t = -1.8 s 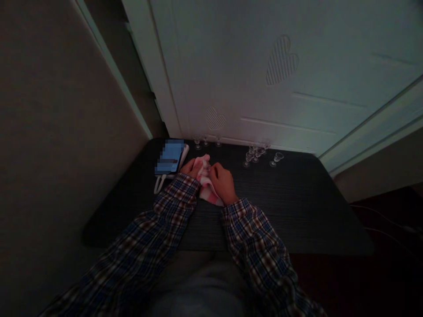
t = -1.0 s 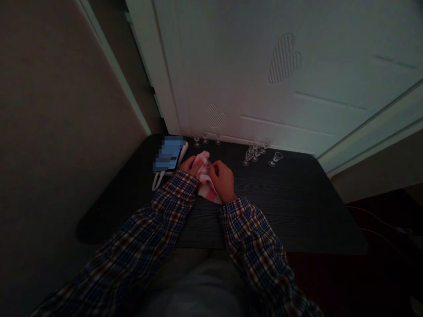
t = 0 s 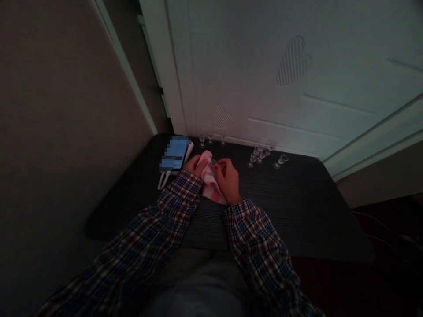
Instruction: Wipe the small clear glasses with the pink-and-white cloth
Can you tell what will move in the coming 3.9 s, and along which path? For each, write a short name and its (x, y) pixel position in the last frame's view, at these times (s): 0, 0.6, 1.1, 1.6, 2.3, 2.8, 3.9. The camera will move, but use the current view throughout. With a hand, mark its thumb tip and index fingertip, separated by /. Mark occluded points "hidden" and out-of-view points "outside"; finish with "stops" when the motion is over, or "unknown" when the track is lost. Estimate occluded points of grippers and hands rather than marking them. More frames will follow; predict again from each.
right hand: (219, 166)/(218, 164) (216, 167)/(219, 160) (215, 167)/(214, 170) (215, 168)/(215, 169) (215, 169)/(215, 170) stops

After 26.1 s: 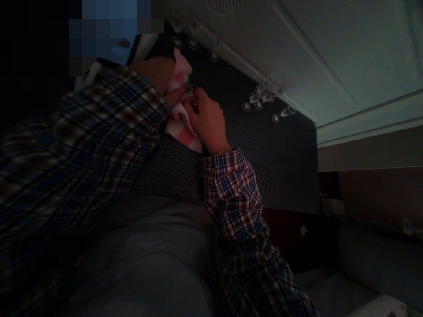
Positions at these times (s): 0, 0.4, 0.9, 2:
left hand: (184, 96)/(178, 76) (181, 91)/(176, 78) (182, 81)/(180, 82) (181, 81)/(178, 79)

